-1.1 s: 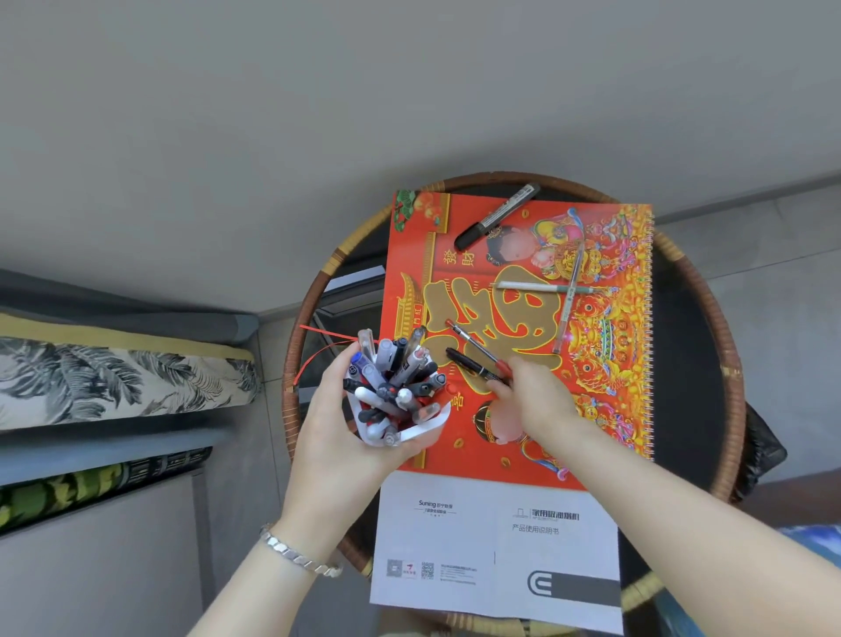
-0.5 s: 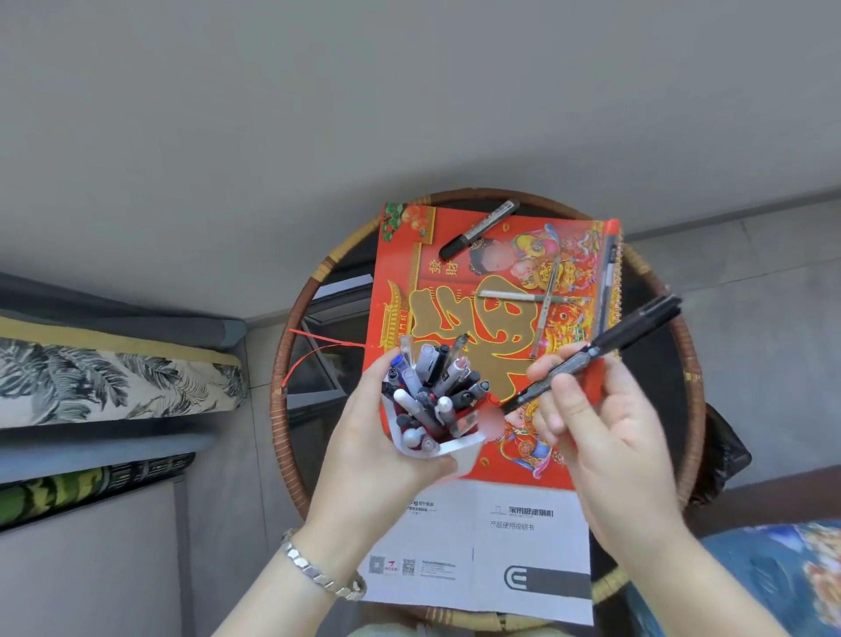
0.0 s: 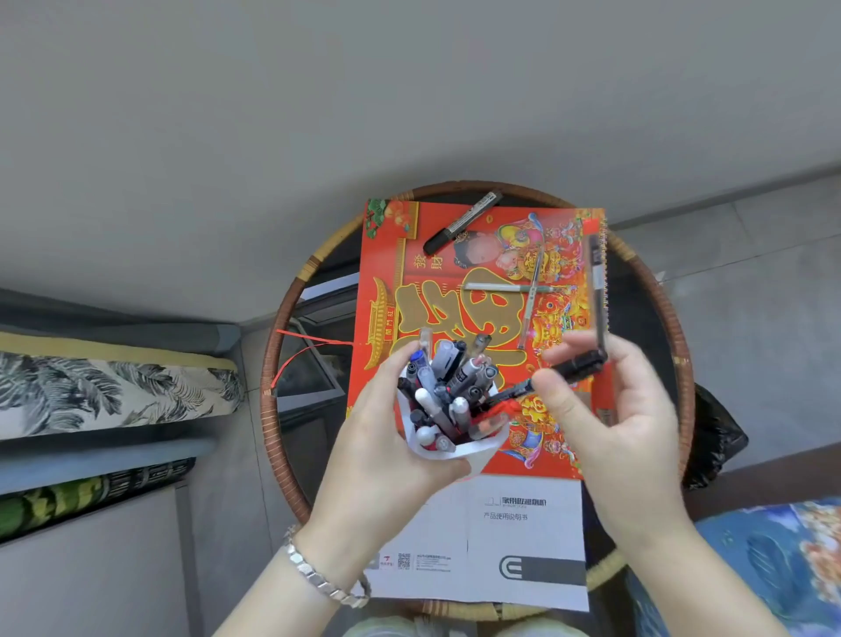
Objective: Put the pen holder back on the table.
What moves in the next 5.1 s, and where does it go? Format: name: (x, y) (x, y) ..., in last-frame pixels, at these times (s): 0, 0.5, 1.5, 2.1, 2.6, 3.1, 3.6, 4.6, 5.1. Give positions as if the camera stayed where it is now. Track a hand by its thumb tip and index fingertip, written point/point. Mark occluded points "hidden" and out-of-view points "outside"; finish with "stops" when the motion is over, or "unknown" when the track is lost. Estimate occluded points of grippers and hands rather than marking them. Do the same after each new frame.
white pen holder full of pens: (452, 410) (463, 427) (452, 404) (472, 383) (417, 303) (404, 319) (425, 364) (438, 406) (465, 407)
red gel pen: (599, 315) (500, 381) hidden hidden hidden hidden hidden hidden hidden
white pen with green grip: (515, 288) (515, 288) (515, 288) (515, 288) (505, 285) (496, 283) (534, 322) hidden hidden
clear gray pen: (532, 294) (532, 294) (532, 294) (532, 294) (539, 306) (548, 322) (564, 349) (589, 361) (498, 357)
left hand: (496, 469)/(455, 358) (523, 491)/(465, 367) (485, 454)/(454, 341) (497, 433)/(479, 327) (449, 346)/(403, 252) (438, 359)/(392, 279) (457, 402)/(408, 303) (466, 436)/(409, 330) (496, 445)/(464, 342)
right hand: (540, 377)/(557, 349) (500, 404)/(488, 399) (537, 360)/(514, 337) (492, 295)/(491, 267) unknown

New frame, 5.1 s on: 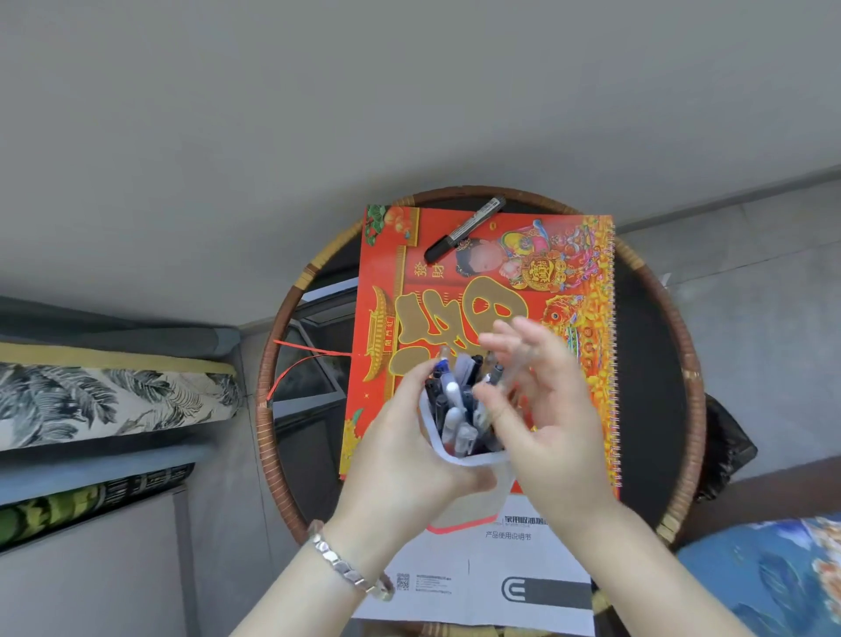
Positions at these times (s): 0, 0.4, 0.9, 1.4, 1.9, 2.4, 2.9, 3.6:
white pen holder full of pens: (467, 433) (444, 384) (391, 315) (392, 346) (432, 402) (460, 449) (475, 441) (488, 364)
clear gray pen: (502, 387) (460, 375) hidden hidden hidden hidden hidden hidden
thick black marker: (464, 230) (464, 230) (461, 225) (508, 240) (577, 435) (539, 525) (529, 464) (513, 389)
left hand: (499, 474)/(465, 364) (471, 433)/(435, 325) (416, 352)/(391, 284) (427, 386)/(388, 321) (469, 454)/(428, 366) (493, 505)/(425, 368) (497, 502)/(455, 373) (488, 407)/(466, 314)
right hand: (476, 379)/(491, 319) (474, 351)/(454, 322) (474, 242)/(434, 206) (495, 243)/(497, 218) (565, 440)/(621, 410) (504, 512)/(529, 503) (521, 471)/(537, 419) (515, 388)/(510, 359)

